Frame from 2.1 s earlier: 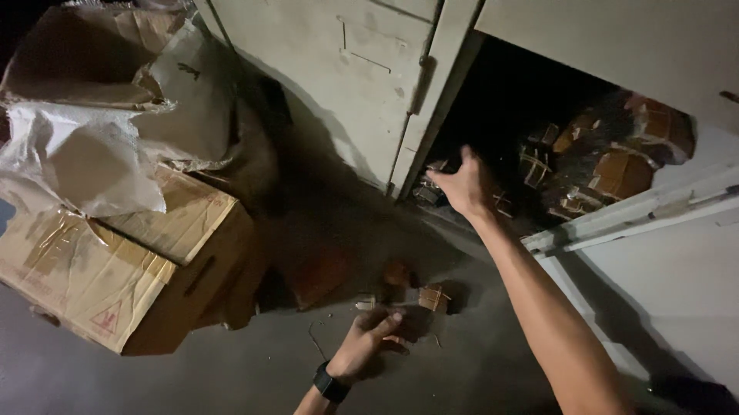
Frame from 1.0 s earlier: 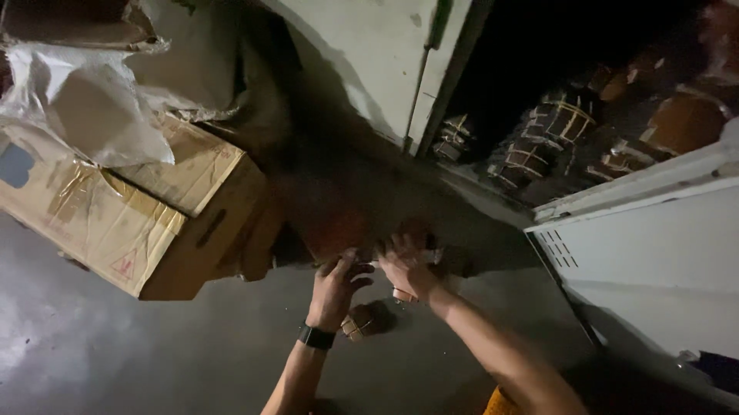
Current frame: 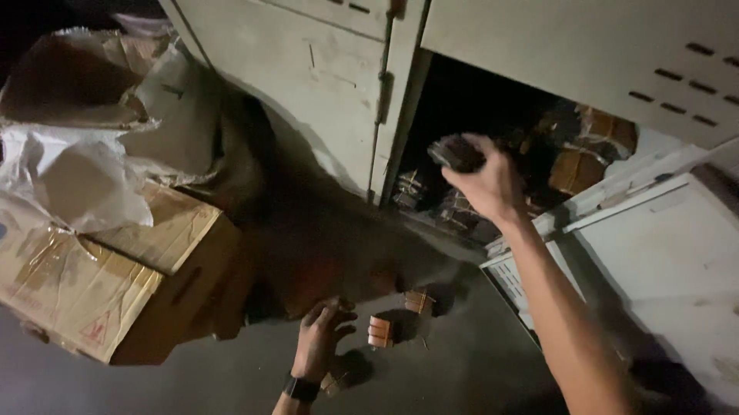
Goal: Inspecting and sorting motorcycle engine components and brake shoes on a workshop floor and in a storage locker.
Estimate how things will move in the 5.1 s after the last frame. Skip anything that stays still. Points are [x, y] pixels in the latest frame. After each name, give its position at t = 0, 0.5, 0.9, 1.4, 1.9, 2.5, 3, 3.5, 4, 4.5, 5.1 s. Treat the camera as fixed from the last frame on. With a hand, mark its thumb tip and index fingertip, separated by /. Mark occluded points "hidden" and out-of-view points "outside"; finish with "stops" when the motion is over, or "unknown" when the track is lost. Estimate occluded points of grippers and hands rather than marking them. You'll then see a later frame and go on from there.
dark grey brake shoe bundle: [456, 153] [441, 136] hidden hidden hidden hidden hidden hidden hidden hidden hidden
pink-edged banded brake shoe bundle: [380, 332] [380, 332] [380, 332] [380, 332] [380, 332] [380, 332] [380, 317] [393, 296] [386, 303] [427, 154] [417, 170]
tan string-tied brake shoe bundle: [419, 302] [419, 302] [419, 302] [419, 302] [429, 289] [431, 290] [437, 293] stops
left hand: [332, 300]/[341, 302] [328, 297]/[340, 301] [337, 309]/[346, 305] [334, 306]/[343, 306] [337, 305]/[346, 304] [330, 304]/[339, 305] [330, 303]/[340, 305] [365, 311]/[371, 299] [383, 314]/[383, 299] [374, 311]/[384, 300] [352, 305]/[364, 305]
right hand: [444, 173]/[460, 142] [436, 135]/[448, 129] [436, 144]/[447, 139] [423, 305]/[419, 284] [433, 299]/[437, 287] [422, 303]/[437, 287] [379, 339]/[377, 311] [392, 312]/[391, 285] [385, 323]/[392, 279] [421, 168]/[428, 151] [416, 188]/[441, 157]

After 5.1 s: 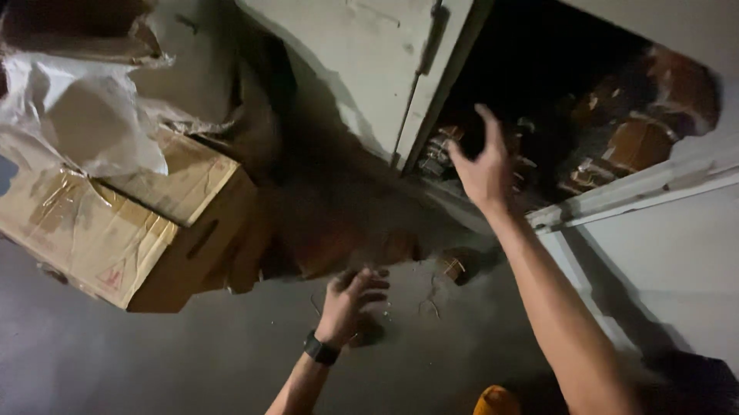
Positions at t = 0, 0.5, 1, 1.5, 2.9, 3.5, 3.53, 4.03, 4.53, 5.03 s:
tan string-tied brake shoe bundle: [455, 269] [455, 269] [455, 269] [455, 269] [451, 263] [481, 103] [478, 103] hidden hidden hidden
reddish-brown brake shoe bundle: [401, 246] [405, 246] [490, 180] [489, 94] hidden hidden hidden hidden hidden hidden
clear plastic bag of orange parts: [324, 246] [324, 246] [324, 246] [324, 246] [324, 246] [324, 246] [324, 246] [324, 243] [370, 223] [539, 145]
left hand: [368, 273]/[380, 273] [343, 269]/[351, 263] [356, 267]/[364, 264] [353, 265]/[360, 265] [344, 262]/[352, 256] [340, 266]/[351, 259] [339, 265]/[349, 259] [309, 239]/[304, 229] [328, 251]/[331, 249] [386, 228]/[382, 212]
right hand: [444, 155]/[475, 122] [405, 258]/[417, 247] [479, 200]/[489, 160] [468, 110]/[482, 111] [440, 275]/[453, 260] [463, 110]/[481, 79] [460, 110]/[479, 80] [473, 121]/[507, 86] [398, 285]/[410, 236] [597, 173]/[580, 170]

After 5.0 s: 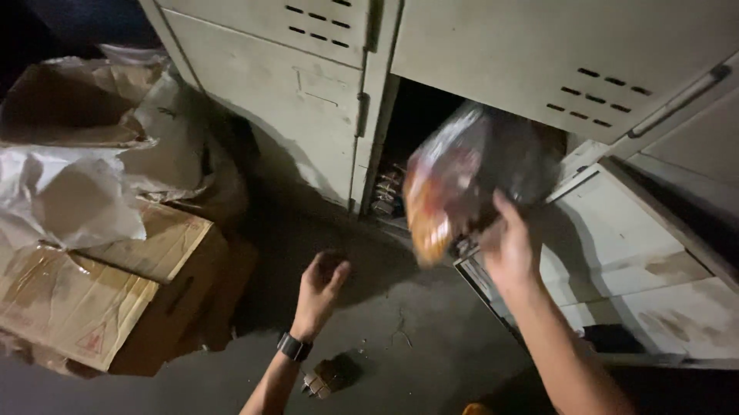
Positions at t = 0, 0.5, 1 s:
clear plastic bag of orange parts: [450, 182] [427, 162] [427, 162]
grey metal locker door: [606, 271] [606, 271] [543, 292]
left hand: [345, 265]/[341, 253] [332, 308]/[334, 297] [363, 305]/[366, 297]
right hand: [497, 198]/[487, 197] [482, 208]/[497, 179] [616, 352]/[611, 327]

